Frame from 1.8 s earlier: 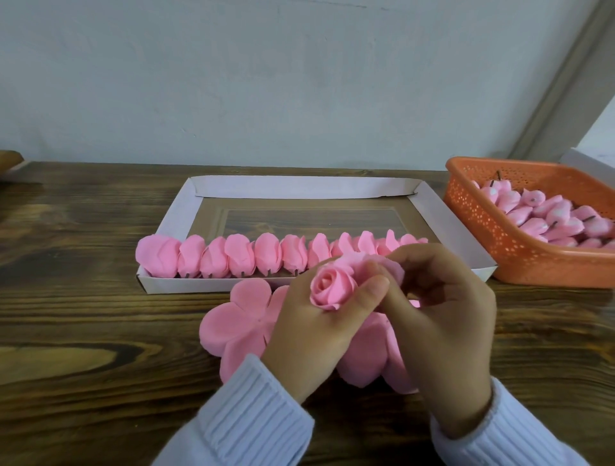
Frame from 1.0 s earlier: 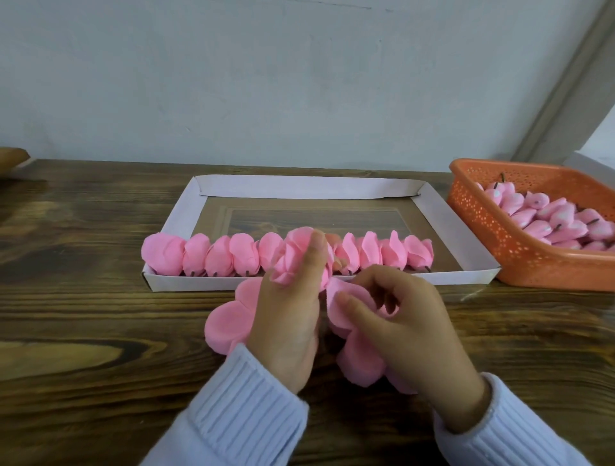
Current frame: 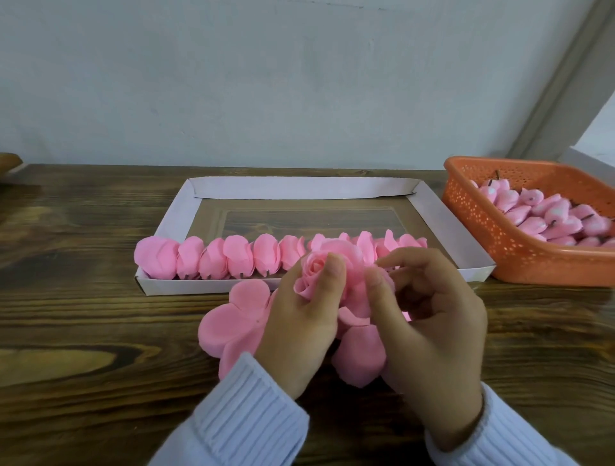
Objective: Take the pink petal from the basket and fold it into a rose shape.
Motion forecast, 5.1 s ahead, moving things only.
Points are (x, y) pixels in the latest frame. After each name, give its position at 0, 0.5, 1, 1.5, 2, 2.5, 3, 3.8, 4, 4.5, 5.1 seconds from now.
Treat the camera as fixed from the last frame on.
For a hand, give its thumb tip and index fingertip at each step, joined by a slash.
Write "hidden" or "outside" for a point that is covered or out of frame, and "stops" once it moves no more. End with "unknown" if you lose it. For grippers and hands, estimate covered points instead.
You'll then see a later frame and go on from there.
pink foam rose: (329, 272) (339, 275) (338, 275) (339, 277) (343, 278) (345, 279) (325, 269) (338, 260) (341, 261) (346, 274) (339, 265)
left hand: (351, 259)/(357, 264) (368, 259)/(368, 271) (362, 258)/(361, 277) (351, 265)/(367, 269) (378, 259)/(374, 262) (401, 312)/(374, 272) (378, 284)/(353, 267) (354, 272)/(357, 255) (357, 280)/(370, 258) (365, 310)/(373, 264) (371, 281)/(369, 259)
right hand: (365, 269)/(374, 267) (373, 264)/(387, 257) (382, 269)/(354, 265) (361, 274)/(359, 268) (377, 262)/(385, 249) (401, 256)/(392, 249) (370, 265)/(367, 271) (361, 272)/(357, 280) (353, 284)/(357, 278) (370, 269)/(361, 271) (373, 269)/(355, 269)

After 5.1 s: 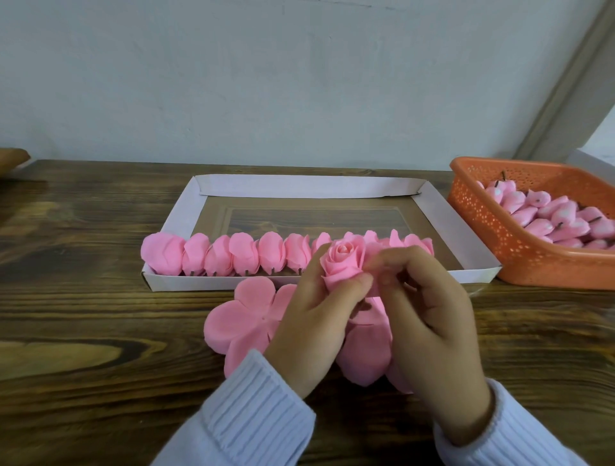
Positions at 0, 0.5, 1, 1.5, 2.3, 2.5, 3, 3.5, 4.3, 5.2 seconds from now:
pink foam rose: (346, 263) (351, 268) (334, 263) (327, 272) (323, 277) (323, 284) (326, 292) (315, 285) (322, 288) (317, 285)
left hand: (378, 280)/(376, 258) (375, 303)/(375, 262) (379, 279)/(362, 259) (385, 281)/(366, 272) (384, 275)/(377, 278) (390, 280)/(382, 290) (390, 276)/(387, 300) (377, 263)/(374, 297) (376, 261)/(398, 268) (339, 247)/(373, 252)
right hand: (380, 268)/(363, 268) (397, 273)/(393, 241) (359, 280)/(347, 292) (347, 297)/(337, 315) (355, 293)/(322, 275) (351, 274)/(314, 275) (351, 275)/(317, 297) (347, 289)/(319, 290) (346, 280)/(315, 296) (326, 304)/(319, 264)

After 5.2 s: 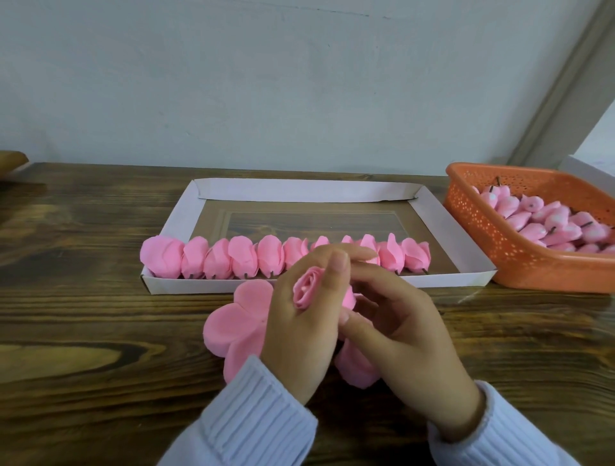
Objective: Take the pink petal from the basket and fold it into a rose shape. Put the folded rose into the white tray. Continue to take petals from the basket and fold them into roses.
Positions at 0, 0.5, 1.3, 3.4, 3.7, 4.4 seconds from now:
pink foam rose: (315, 288) (325, 283) (436, 246) (444, 249) stops
left hand: (338, 250)/(372, 254) (366, 257)/(351, 226) (378, 277)/(356, 242) unknown
right hand: (326, 306)/(318, 266) (327, 301)/(328, 265) (441, 242)/(456, 257) unknown

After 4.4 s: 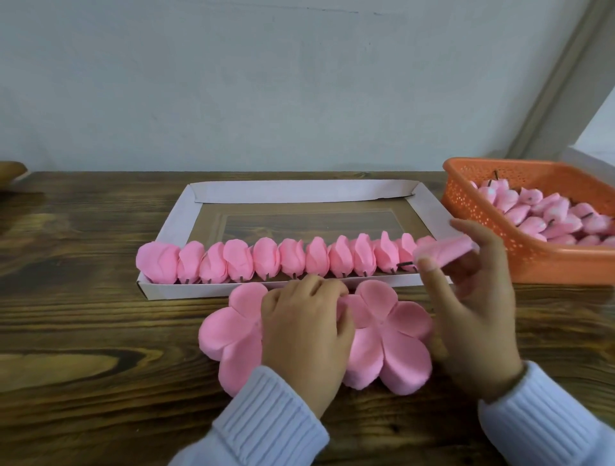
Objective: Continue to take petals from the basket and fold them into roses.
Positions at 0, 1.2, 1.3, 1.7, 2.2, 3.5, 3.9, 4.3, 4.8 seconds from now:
pink foam bud with stem: (443, 252) (446, 254) (447, 254) (432, 263) (407, 280) (399, 284) (401, 284) (398, 286) (398, 288)
pink five-lobed petal sheet: (381, 327) (381, 323) (379, 321) (360, 292) (364, 296) (390, 303) (393, 301) (392, 309) (379, 314)
left hand: (342, 314)/(348, 305) (348, 307)/(349, 309) (355, 298)/(351, 305) (334, 271)/(331, 283) (371, 287)/(385, 274) (391, 311)/(406, 290) (390, 305)/(408, 284) (385, 292)/(397, 271) (361, 278)/(381, 282)
right hand: (416, 254)/(446, 222) (431, 262)/(448, 231) (427, 258)/(451, 231) (412, 274)/(411, 264) (388, 295)/(384, 273) (380, 302)/(385, 271) (380, 306)/(406, 243) (372, 311)/(388, 260) (379, 312)/(385, 271)

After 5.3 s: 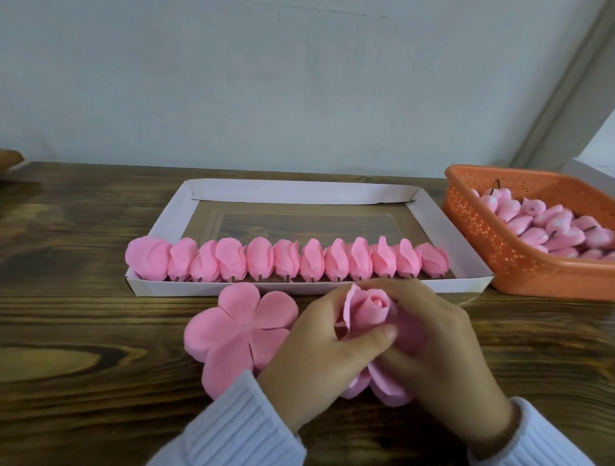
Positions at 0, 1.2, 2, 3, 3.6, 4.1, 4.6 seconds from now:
pink foam bud with stem: (371, 309) (349, 306) (353, 313) (343, 294) (336, 292) (331, 290) (313, 279)
pink five-lobed petal sheet: (377, 325) (366, 324) (372, 322) (363, 318) (356, 312) (351, 307) (335, 296)
left hand: (391, 325)/(399, 303) (387, 310)/(395, 305) (404, 311)/(421, 319) (384, 294)/(400, 321) unknown
right hand: (355, 321)/(351, 286) (352, 333)/(364, 274) (393, 304)/(392, 312) (353, 332)/(372, 292) unknown

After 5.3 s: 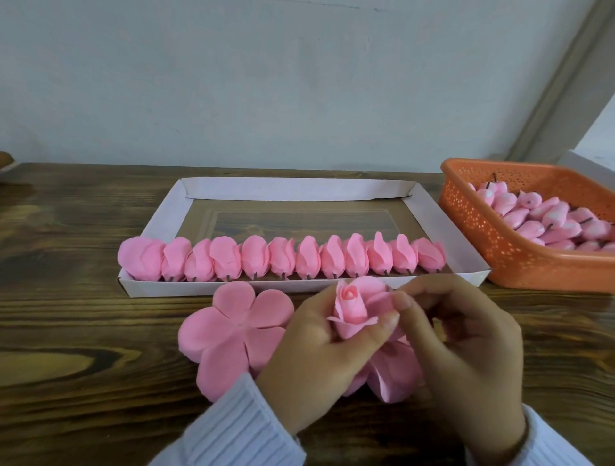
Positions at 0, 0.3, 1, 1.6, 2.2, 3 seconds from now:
pink foam bud with stem: (352, 304) (339, 290) (353, 286) (327, 285) (327, 289) (371, 327)
pink five-lobed petal sheet: (365, 315) (362, 304) (363, 299) (336, 292) (340, 297) (376, 331)
left hand: (393, 314)/(400, 301) (389, 307)/(391, 330) (393, 310)/(388, 291) (374, 290)/(395, 290) (377, 293)/(379, 272) (423, 359)/(410, 299)
right hand: (397, 295)/(397, 297) (412, 287)/(406, 270) (345, 321)/(340, 292) (360, 319)/(353, 275) (391, 294)/(394, 302) (416, 296)/(421, 285)

